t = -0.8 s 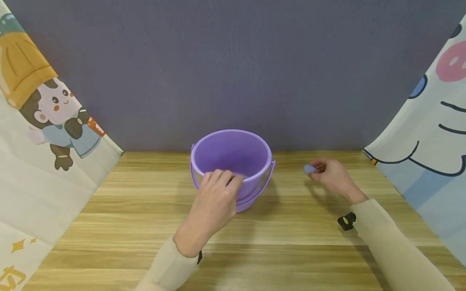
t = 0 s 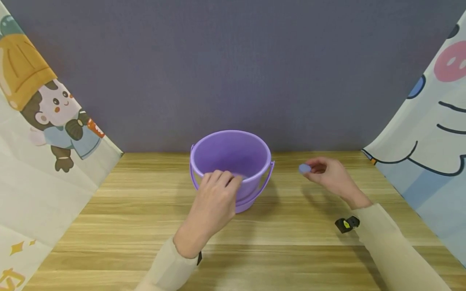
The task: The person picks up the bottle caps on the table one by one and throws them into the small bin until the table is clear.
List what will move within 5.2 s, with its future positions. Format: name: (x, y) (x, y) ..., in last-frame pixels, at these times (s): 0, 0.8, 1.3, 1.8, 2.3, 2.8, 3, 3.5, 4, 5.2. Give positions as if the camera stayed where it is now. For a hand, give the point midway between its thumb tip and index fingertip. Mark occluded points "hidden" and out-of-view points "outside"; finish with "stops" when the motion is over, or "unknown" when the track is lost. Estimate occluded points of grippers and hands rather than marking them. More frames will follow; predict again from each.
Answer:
small blue bottle cap: (304, 168) (300, 168) (297, 166) (294, 166) (292, 166) (287, 164) (286, 162) (279, 158) (276, 156) (265, 150)
right hand: (309, 170) (303, 170) (300, 169) (297, 169) (294, 169) (290, 166) (288, 164) (282, 161) (278, 158) (267, 152)

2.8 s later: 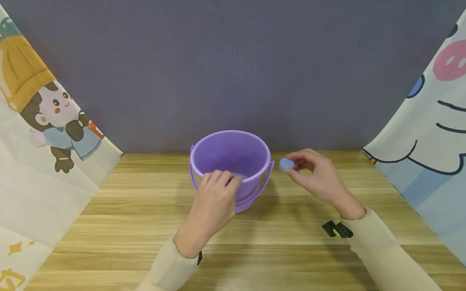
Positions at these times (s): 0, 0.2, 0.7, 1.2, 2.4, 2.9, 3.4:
small blue bottle cap: (287, 164) (285, 161) (279, 158) (276, 156) (264, 150) (262, 145) hidden
right hand: (289, 166) (288, 164) (281, 161) (277, 158) (267, 152) (264, 147) unknown

